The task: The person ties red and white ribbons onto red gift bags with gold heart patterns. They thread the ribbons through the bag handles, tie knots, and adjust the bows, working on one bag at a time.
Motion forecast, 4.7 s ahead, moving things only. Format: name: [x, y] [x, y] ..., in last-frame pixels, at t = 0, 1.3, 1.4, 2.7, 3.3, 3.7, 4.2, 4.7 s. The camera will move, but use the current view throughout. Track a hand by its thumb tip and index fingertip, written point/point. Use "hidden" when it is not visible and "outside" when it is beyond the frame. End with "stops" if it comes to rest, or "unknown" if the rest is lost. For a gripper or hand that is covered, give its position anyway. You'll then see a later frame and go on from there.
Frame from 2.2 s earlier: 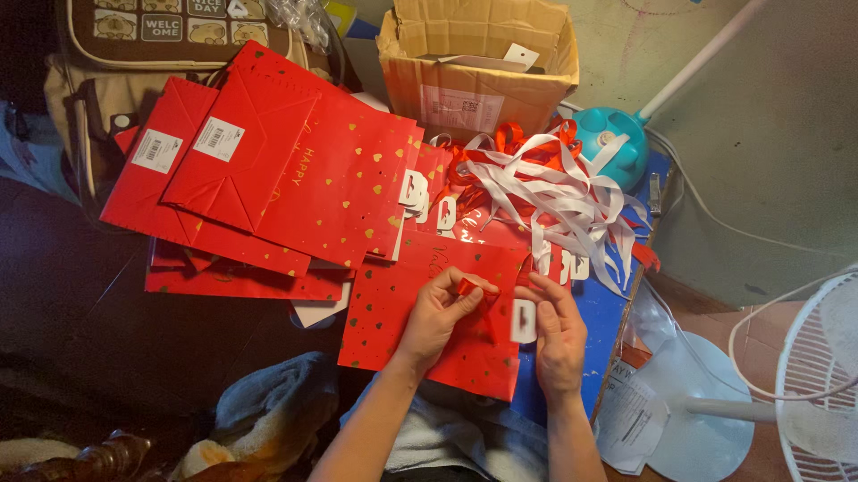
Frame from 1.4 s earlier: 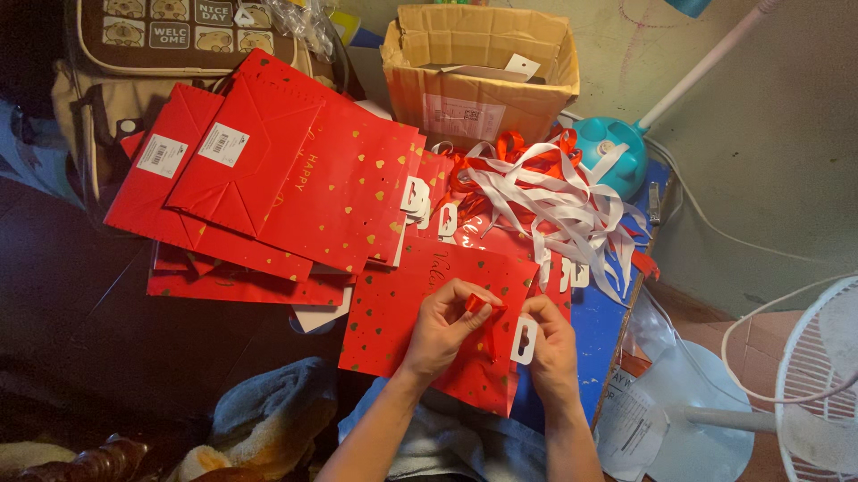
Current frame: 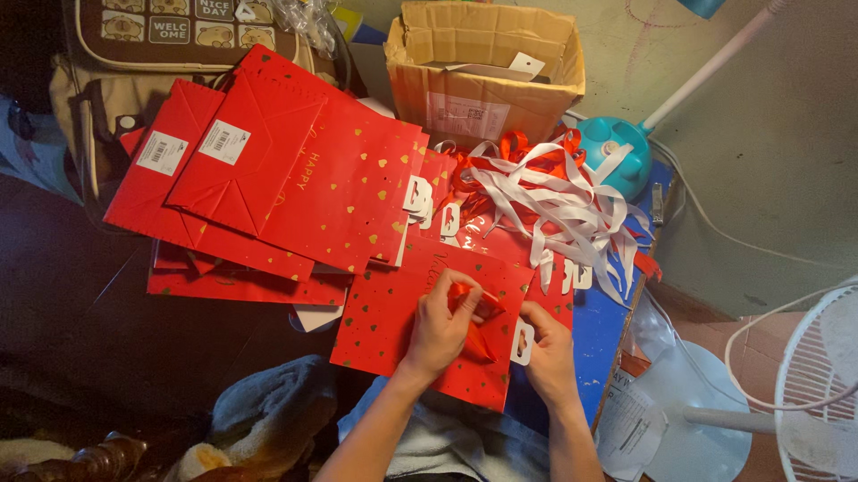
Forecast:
red satin ribbon: [469, 307] [454, 296] [452, 294] [442, 295] [502, 327] [500, 320] [484, 317] [482, 312]
left hand: [483, 288]/[478, 286] [482, 293]/[480, 298] [483, 292]/[480, 296] [480, 296]/[472, 278] [503, 361]/[483, 341] [510, 359]/[494, 336] [514, 370]/[478, 336] [508, 348]/[489, 329]
right hand: [508, 325]/[503, 310] [508, 328]/[502, 312] [509, 326]/[506, 311] [512, 321]/[507, 307] [520, 323]/[519, 302] [531, 378]/[523, 344] [514, 364]/[514, 347] [515, 353]/[513, 345]

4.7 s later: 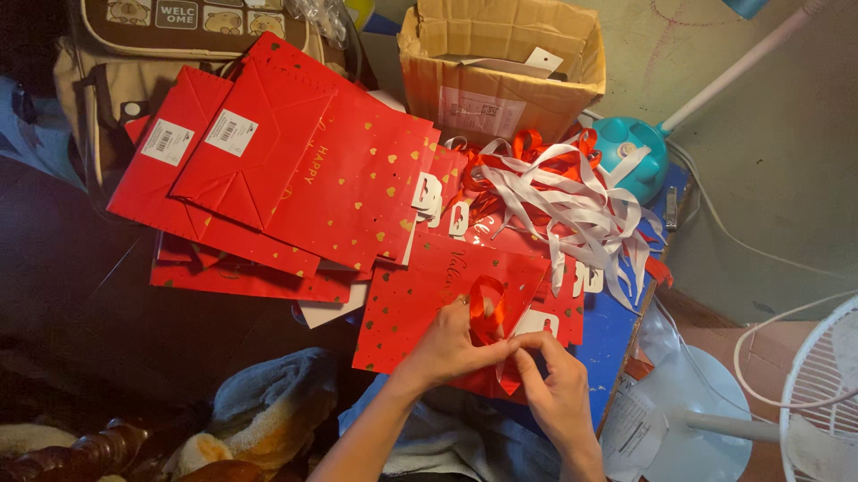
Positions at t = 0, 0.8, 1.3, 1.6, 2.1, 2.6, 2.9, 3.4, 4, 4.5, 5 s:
red satin ribbon: [487, 311] [494, 316] [492, 323] [491, 325] [502, 332] [493, 334] [504, 343] [509, 353] [516, 355] stops
left hand: [512, 349]/[493, 328] [514, 343]/[493, 325] [512, 342]/[499, 320] [511, 342]/[490, 324] [511, 342]/[484, 335] stops
right hand: [519, 353]/[517, 344] [510, 358]/[517, 341] [534, 338]/[539, 323] [511, 350]/[517, 336] [543, 332]/[543, 327] [515, 350]/[518, 341] [525, 346]/[530, 340] [511, 354]/[514, 340] [510, 353]/[516, 333] [520, 339]/[527, 322] [514, 347]/[517, 344]

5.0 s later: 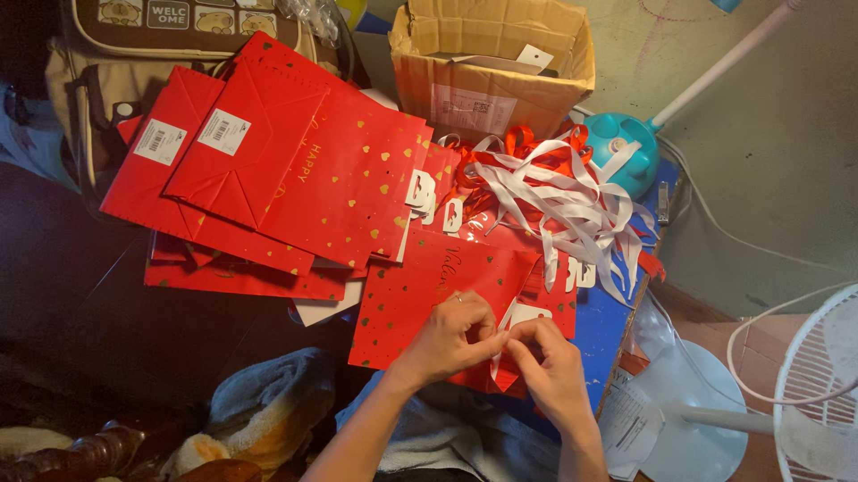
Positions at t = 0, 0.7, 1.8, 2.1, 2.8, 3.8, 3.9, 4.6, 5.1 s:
red gift bag with gold hearts: [442, 315] [443, 314] [440, 316] [440, 316] [447, 306] [431, 316] [431, 318] [440, 391] [503, 320]
red satin ribbon: [513, 352] [515, 354] [516, 351] [516, 353] [556, 325] [565, 237] stops
left hand: [505, 339]/[477, 337] [501, 359]/[494, 340] [498, 347]/[489, 343] [505, 360]/[492, 346] [507, 339]/[488, 337] [475, 338]/[462, 337] [476, 339]/[462, 337] [494, 417]/[484, 407] outside
right hand: [511, 344]/[514, 341] [509, 348]/[517, 344] [520, 354]/[518, 346] [525, 355]/[514, 345] [601, 199]/[614, 172] [562, 319]/[561, 274] [539, 339]/[540, 290] [513, 371]/[539, 315] [563, 339]/[561, 332]

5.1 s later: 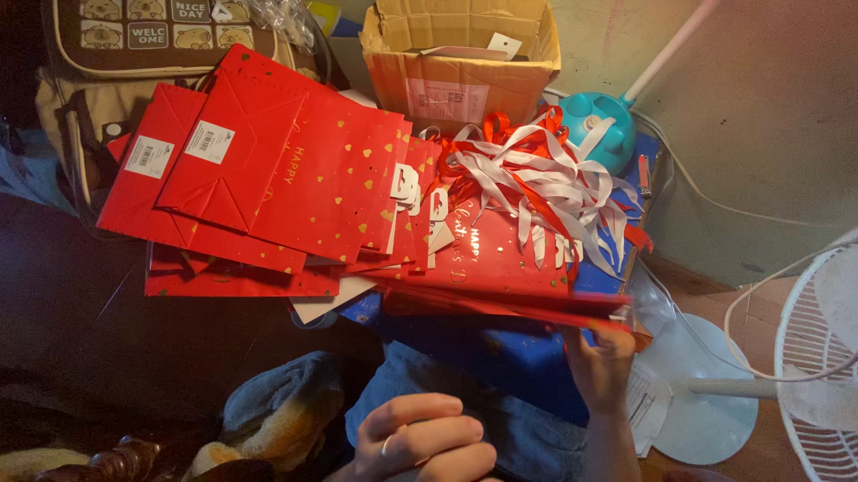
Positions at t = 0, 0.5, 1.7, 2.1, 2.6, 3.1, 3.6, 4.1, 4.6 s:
red gift bag with gold hearts: [503, 308] [477, 268] [461, 281] [460, 283] [456, 289] stops
red satin ribbon: hidden [549, 285] [528, 295] [519, 297] [511, 300] [500, 301] [509, 292] [495, 286] [491, 293]
left hand: [503, 462]/[502, 464] [542, 282]/[527, 266] [520, 297]/[508, 294] [512, 293]/[503, 285] [503, 307]/[501, 300] [494, 307]/[496, 304] [508, 302]/[500, 280] [485, 267]/[479, 251] [487, 266]/[485, 266]
right hand: [562, 320]/[560, 314] [564, 320]/[561, 322] [523, 331]/[539, 292] [551, 309]/[551, 279] [516, 303]/[522, 279] [530, 315]/[531, 320] [530, 303]/[531, 280] [521, 305]/[520, 286] [520, 306]/[519, 286]

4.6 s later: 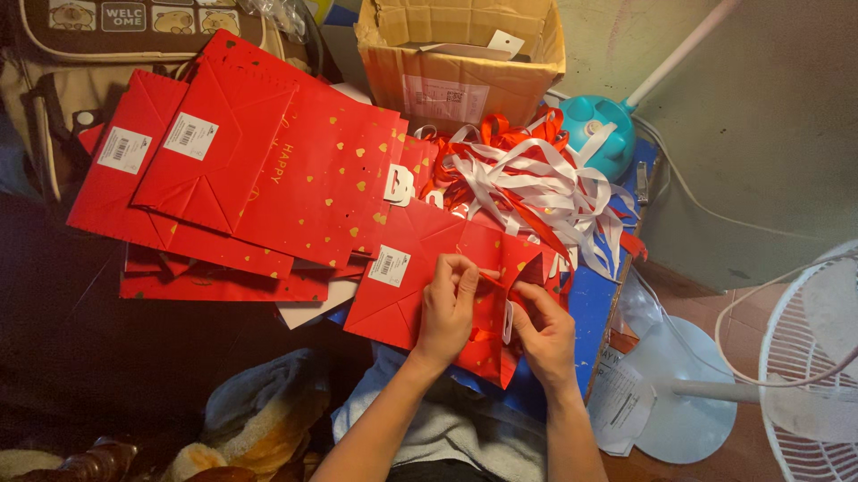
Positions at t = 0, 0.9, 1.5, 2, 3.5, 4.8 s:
red gift bag with gold hearts: [446, 292] [447, 292] [447, 293] [448, 291] [446, 292] [452, 268]
red satin ribbon: [483, 295] [483, 294] [476, 289] [488, 284] [484, 300] [431, 266]
left hand: [480, 267]/[478, 267] [496, 280]/[491, 274] [487, 270]/[481, 268] [504, 288]/[496, 271] [508, 297]/[503, 289] [525, 323]/[503, 295]
right hand: [511, 307]/[511, 287] [517, 303]/[516, 285] [521, 300]/[517, 286] [523, 303]/[523, 285] [525, 299]/[523, 299] [533, 274]/[530, 253]

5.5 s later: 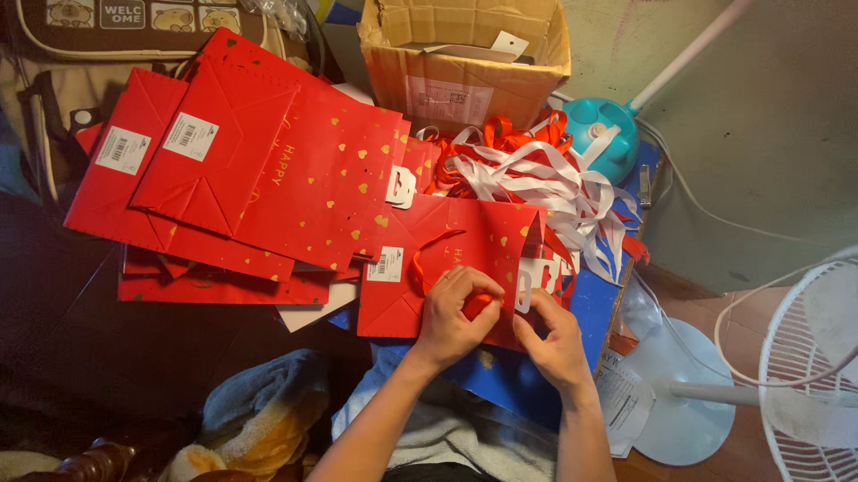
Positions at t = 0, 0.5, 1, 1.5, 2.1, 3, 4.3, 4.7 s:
red satin ribbon: [432, 270] [431, 271] [454, 295] [475, 308] [501, 311] [546, 309] [548, 286] [570, 287]
left hand: [495, 301]/[494, 294] [521, 327]/[493, 311] [508, 315]/[492, 311] [505, 311]/[491, 308] stops
right hand: [515, 323]/[512, 303] [513, 319]/[512, 307] [509, 314]/[512, 308] [513, 313]/[513, 297] [513, 315]/[514, 302] [549, 305]/[557, 288] [514, 312]/[520, 292] [521, 311]/[532, 289]

